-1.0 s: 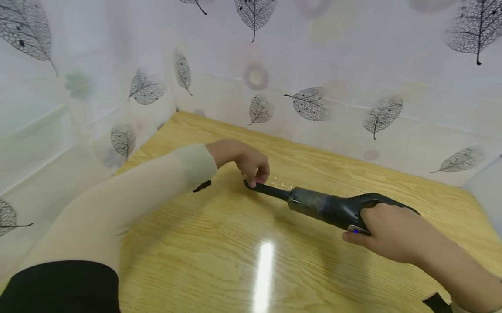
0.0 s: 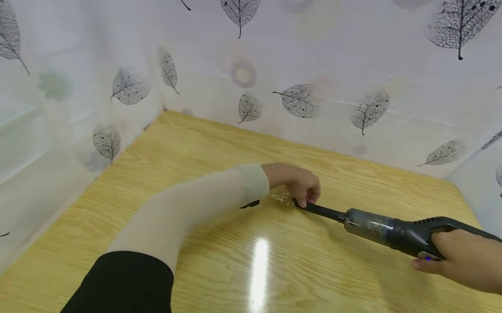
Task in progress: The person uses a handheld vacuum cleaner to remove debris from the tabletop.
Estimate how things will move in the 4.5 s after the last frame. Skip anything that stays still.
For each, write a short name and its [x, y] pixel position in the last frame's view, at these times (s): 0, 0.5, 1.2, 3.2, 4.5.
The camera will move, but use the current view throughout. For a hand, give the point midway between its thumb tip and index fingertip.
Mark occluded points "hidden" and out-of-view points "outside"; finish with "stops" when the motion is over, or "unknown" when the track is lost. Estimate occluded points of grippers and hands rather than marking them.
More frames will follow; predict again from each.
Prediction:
black handheld vacuum cleaner: [397, 234] [380, 231] [374, 233] [370, 219] [379, 219]
left hand: [307, 205] [294, 202] [289, 201] [293, 188] [299, 187]
right hand: [425, 266] [402, 264] [396, 263] [391, 248] [400, 250]

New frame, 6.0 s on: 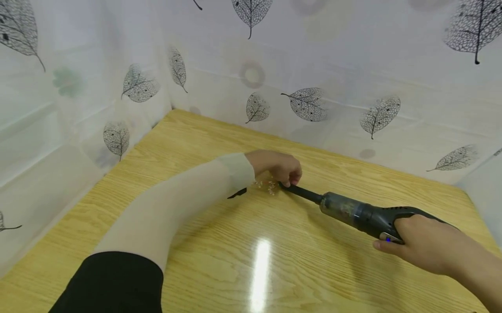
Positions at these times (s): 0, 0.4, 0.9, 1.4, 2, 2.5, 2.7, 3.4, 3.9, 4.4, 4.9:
black handheld vacuum cleaner: [366, 218] [363, 220] [363, 217] [358, 209] [355, 212] [347, 212] [343, 211] [342, 209] [339, 199] [331, 196] [331, 194]
left hand: [289, 187] [283, 190] [286, 187] [286, 181] [279, 186] [272, 185] [270, 184] [272, 181] [264, 177] [255, 176] [258, 178]
right hand: [385, 245] [383, 246] [384, 244] [380, 239] [375, 239] [367, 240] [362, 239] [362, 236] [355, 215] [346, 207] [345, 208]

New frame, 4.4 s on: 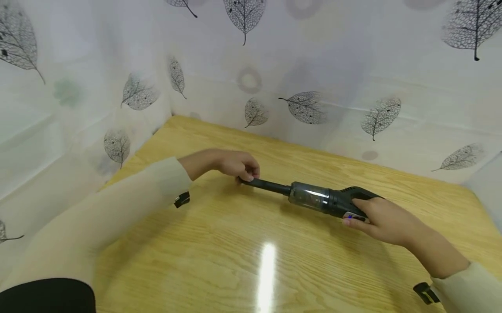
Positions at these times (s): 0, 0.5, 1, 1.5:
black handheld vacuum cleaner: [331, 201] [331, 199] [328, 192] [325, 173]
left hand: [254, 181] [256, 183] [257, 176] [262, 162]
right hand: [347, 212] [346, 214] [343, 207] [340, 187]

